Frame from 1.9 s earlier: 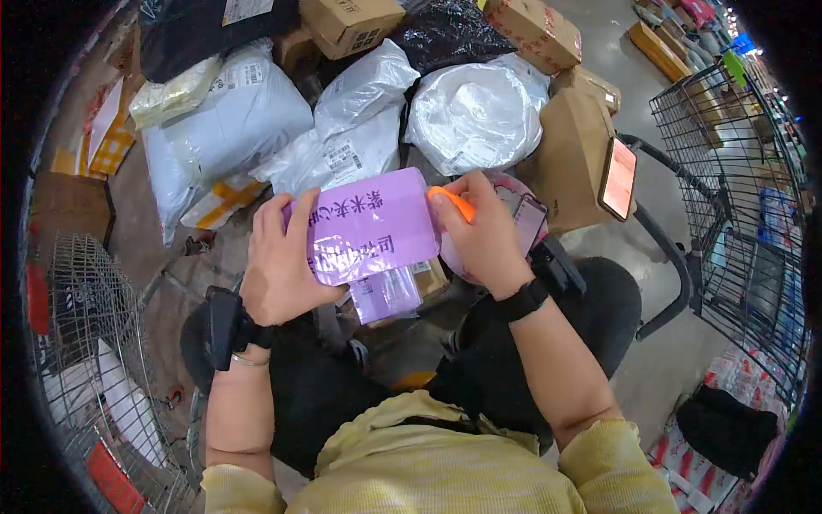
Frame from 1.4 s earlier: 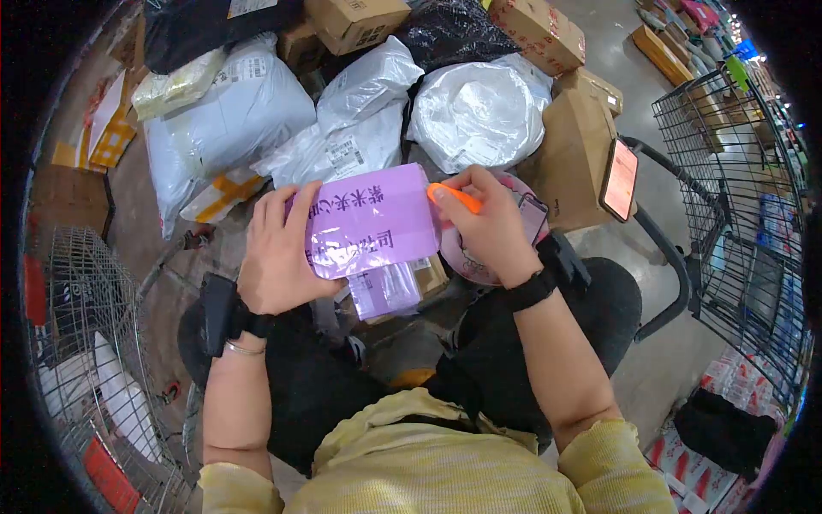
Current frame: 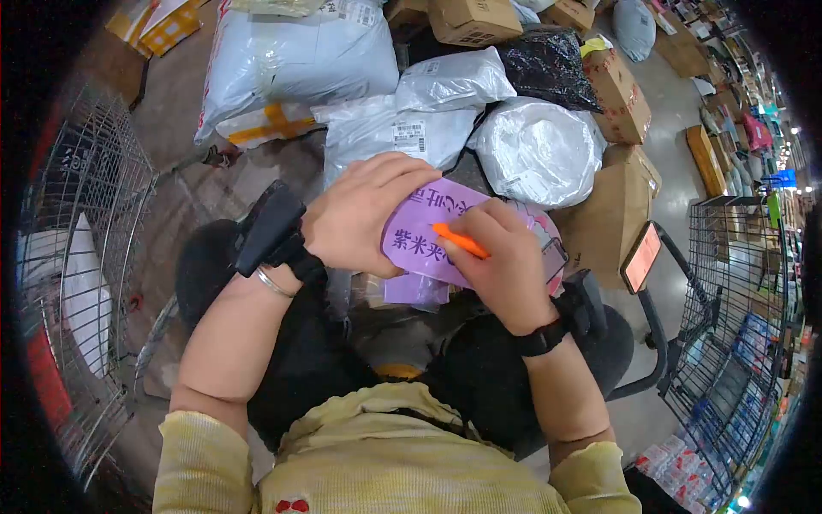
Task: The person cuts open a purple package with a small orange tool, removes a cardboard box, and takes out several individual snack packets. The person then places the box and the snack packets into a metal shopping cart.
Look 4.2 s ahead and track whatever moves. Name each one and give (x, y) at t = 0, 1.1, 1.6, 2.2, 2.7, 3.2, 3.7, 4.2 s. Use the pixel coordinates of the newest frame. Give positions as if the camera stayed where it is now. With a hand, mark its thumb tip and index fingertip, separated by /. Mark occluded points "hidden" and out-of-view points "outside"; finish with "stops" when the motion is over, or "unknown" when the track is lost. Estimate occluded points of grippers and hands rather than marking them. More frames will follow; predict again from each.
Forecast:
purple cardboard box: (430, 231) (439, 226) (408, 224) (409, 213) (426, 221) stops
small orange cutter: (461, 240) (521, 211) (502, 248) (485, 251) (463, 219) (462, 209) (463, 215) (462, 229)
left hand: (394, 257)/(437, 177) (370, 217)/(340, 197) (368, 205)/(333, 165) (379, 145)/(354, 137) (399, 174)/(395, 165) (400, 169)/(394, 165) (408, 173)/(399, 169) (408, 169)/(401, 165)
right hand: (447, 244)/(458, 229) (511, 205)/(510, 205) (502, 234)/(496, 235) (494, 232)/(484, 237) (439, 208)/(469, 209) (433, 202)/(466, 203) (435, 205)/(466, 209) (439, 222)/(467, 220)

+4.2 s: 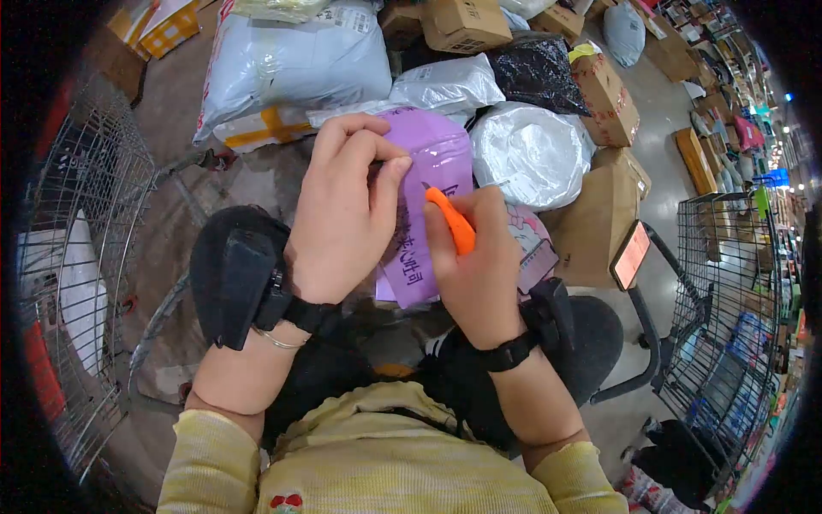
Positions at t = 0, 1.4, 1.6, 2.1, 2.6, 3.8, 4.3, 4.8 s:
purple cardboard box: (415, 208) (419, 201) (432, 210) (422, 202) (411, 232) (407, 238) (407, 240) (413, 243)
small orange cutter: (451, 218) (465, 317) (531, 238) (501, 210) (510, 218) (521, 215) (509, 222) (514, 226)
left hand: (400, 161)/(394, 158) (382, 134)/(369, 131) (423, 149)/(398, 138) (370, 173)/(380, 140) (349, 168)/(321, 167) (365, 212)/(349, 206) (363, 199)/(358, 197) (369, 202)/(366, 198)
right hand: (428, 212)/(455, 210) (457, 316)/(467, 304) (495, 257)/(508, 216) (445, 236)/(486, 184) (500, 221)/(491, 242) (477, 229)/(487, 224) (466, 237)/(486, 227) (470, 240)/(491, 231)

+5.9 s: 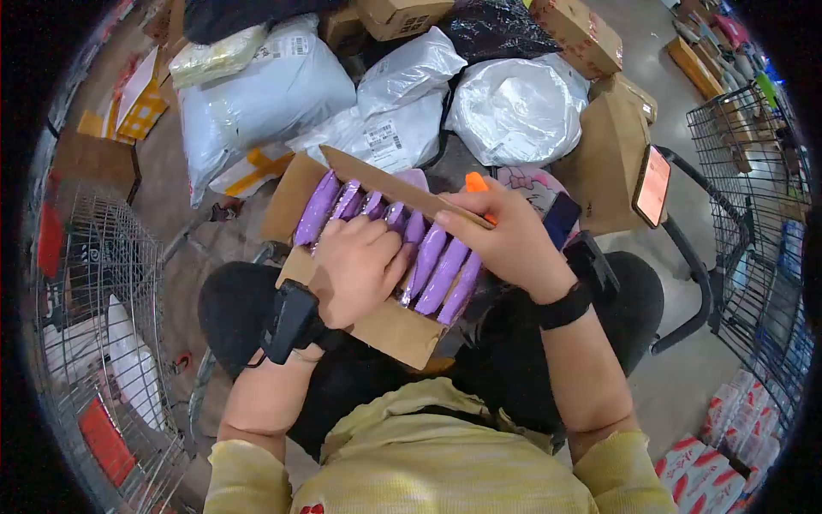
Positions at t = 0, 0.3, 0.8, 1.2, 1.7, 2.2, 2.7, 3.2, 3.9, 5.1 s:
purple cardboard box: (383, 251) (392, 250) (397, 253) (393, 256) (381, 260) (376, 260) (383, 266) (360, 222) (394, 226) (407, 225)
small orange cutter: (477, 186) (483, 188) (492, 191) (488, 188) (421, 184) (424, 183) (427, 187) (425, 157) (418, 81) (524, 232)
left hand: (404, 251)/(390, 255) (407, 258)/(389, 264) (405, 260)/(388, 268) (386, 236)/(365, 242) (374, 246)/(357, 251) (384, 250)/(365, 258) (387, 259)/(367, 267) (356, 212)/(346, 202) (384, 220)/(389, 206) (349, 192)/(343, 178)
right hand: (445, 226)/(440, 204) (449, 220)/(445, 210) (450, 221)/(458, 223) (449, 222)/(450, 222) (411, 224)/(425, 213) (420, 219)/(431, 211) (426, 219)/(447, 207) (418, 215)/(442, 231) (410, 130)/(403, 76) (510, 195)/(516, 189)

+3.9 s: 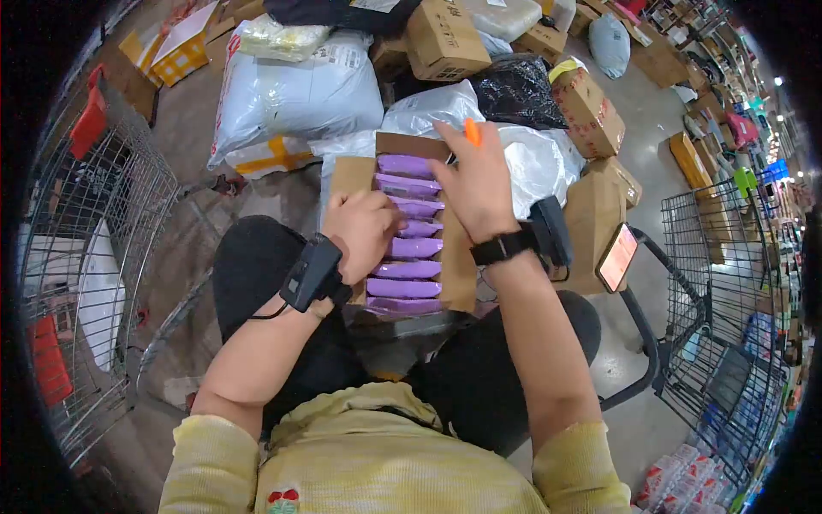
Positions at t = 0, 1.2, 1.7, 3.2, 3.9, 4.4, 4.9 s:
purple cardboard box: (406, 231) (411, 238) (409, 237) (400, 245) (414, 262) stops
small orange cutter: (471, 132) (509, 245) stops
purple snack packet: (408, 188) (408, 188) (411, 187) (466, 155) (388, 169) (366, 163) (333, 161)
purple snack packet: (415, 208) (415, 208) (415, 208) (415, 208) (415, 208) (415, 208) (410, 224)
left hand: (391, 228)/(399, 219) (371, 197)/(370, 185) (383, 178)/(396, 161) (378, 177)/(389, 169) (347, 147)/(382, 141) (336, 155)/(364, 133) (289, 135)/(350, 126)
right hand: (435, 164)/(445, 121) (491, 243)/(497, 239) (426, 179)/(424, 164) (533, 131)/(524, 132) (404, 233)/(405, 212) (401, 213)/(423, 145) (429, 262)/(413, 215)

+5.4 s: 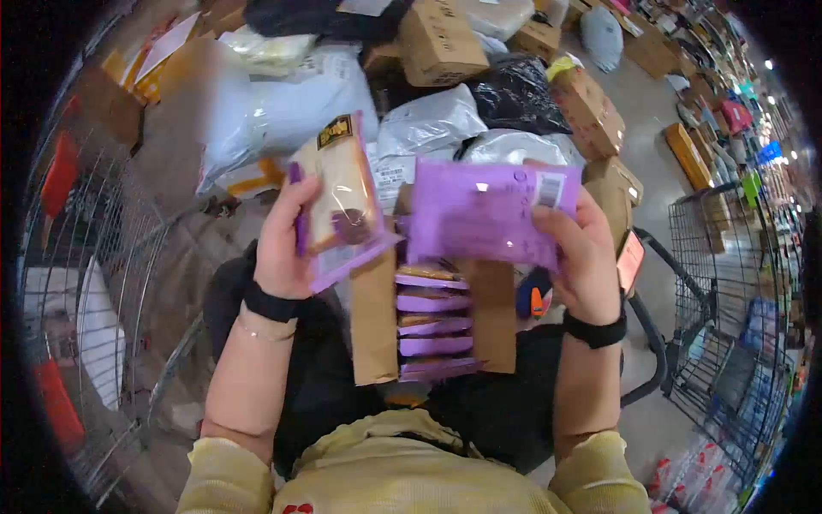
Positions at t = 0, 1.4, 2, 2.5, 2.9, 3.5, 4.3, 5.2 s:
purple snack packet: (339, 197) (280, 198) (288, 210) (305, 242) (328, 215) (324, 213) (322, 214) (305, 223)
purple snack packet: (492, 212) (330, 188) (343, 196) (370, 236) (373, 202) (363, 191) (365, 199) (363, 204)
purple snack packet: hidden (422, 247) (464, 207) (424, 262) (411, 227) (402, 217) (405, 220) (414, 217)
left hand: (303, 183)/(329, 151) (246, 173)/(318, 143) (242, 182)/(327, 149) (278, 194)/(328, 172) (316, 201)/(319, 173) (278, 182)/(321, 164) (282, 182)/(324, 165) (264, 205)/(299, 157)
right hand: (536, 209)/(527, 168) (454, 247)/(449, 243) (522, 189)/(521, 183) (498, 196)/(476, 206) (450, 393)/(441, 390) (441, 360)/(423, 350) (448, 311)/(431, 283) (449, 276)/(447, 261)

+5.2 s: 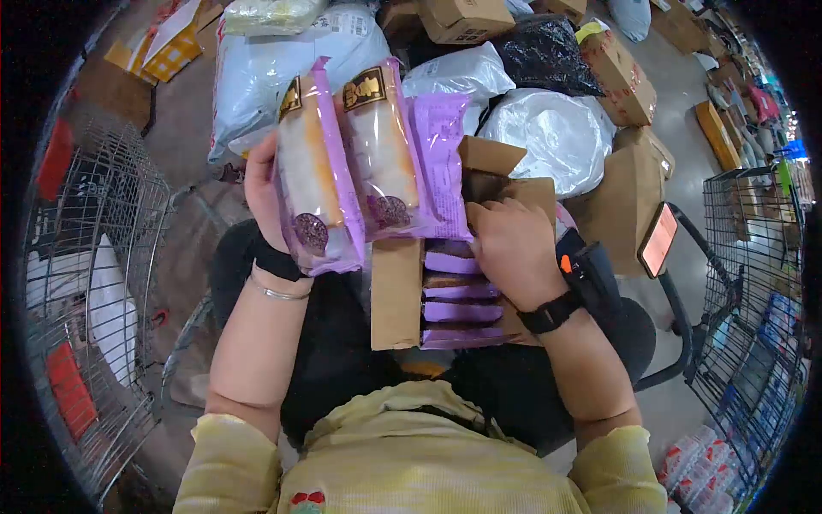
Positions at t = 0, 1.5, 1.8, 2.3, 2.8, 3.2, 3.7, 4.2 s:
purple snack packet: (315, 173) hidden hidden (253, 158) (255, 157) (259, 154) (272, 157) (301, 159)
purple snack packet: (381, 152) hidden hidden (315, 132) (314, 131) (320, 128) (330, 135) (356, 139)
purple snack packet: (439, 167) hidden hidden (380, 135) (382, 130) (382, 131) (396, 140) (410, 150)
purple snack packet: hidden (614, 214) (584, 188) (558, 196) (469, 187) (463, 197) (452, 217) (470, 207)
right hand: (477, 235)/(475, 218) (633, 144)/(587, 113) (605, 142)/(580, 119) (607, 147)/(561, 136) (505, 154)/(507, 147) (489, 190)/(502, 172) (459, 229)/(463, 194) (488, 250)/(485, 233)

